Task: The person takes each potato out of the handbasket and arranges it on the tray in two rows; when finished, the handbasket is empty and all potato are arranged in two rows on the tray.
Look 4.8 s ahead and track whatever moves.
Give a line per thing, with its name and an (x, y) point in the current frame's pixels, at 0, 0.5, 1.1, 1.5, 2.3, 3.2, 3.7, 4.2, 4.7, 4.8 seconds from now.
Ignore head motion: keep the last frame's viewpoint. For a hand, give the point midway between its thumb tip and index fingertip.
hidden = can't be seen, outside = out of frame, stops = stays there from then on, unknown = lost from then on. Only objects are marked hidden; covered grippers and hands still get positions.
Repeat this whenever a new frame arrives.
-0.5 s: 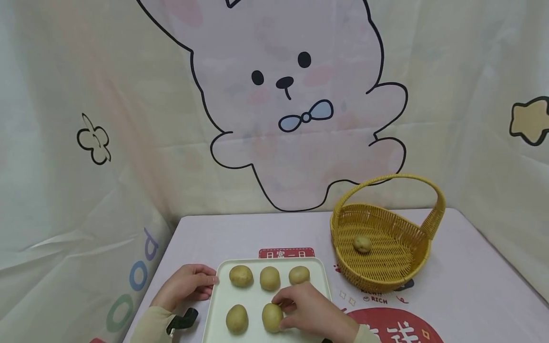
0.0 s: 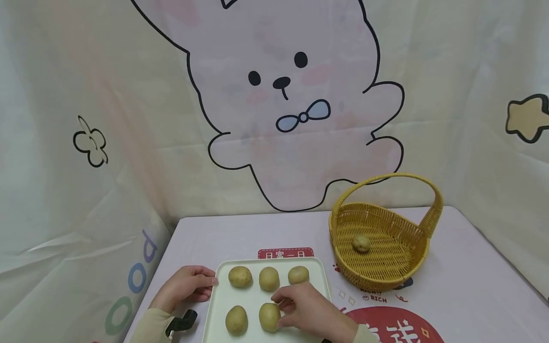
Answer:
yellow potato: (361, 243) (361, 243) (361, 243) (362, 244) (361, 243) (357, 238) (351, 257) (319, 288) (307, 303) (306, 305)
right hand: (277, 319) (333, 270) (367, 238) (368, 239) (365, 242) (361, 240) (354, 262) (323, 292) (310, 308) (309, 310)

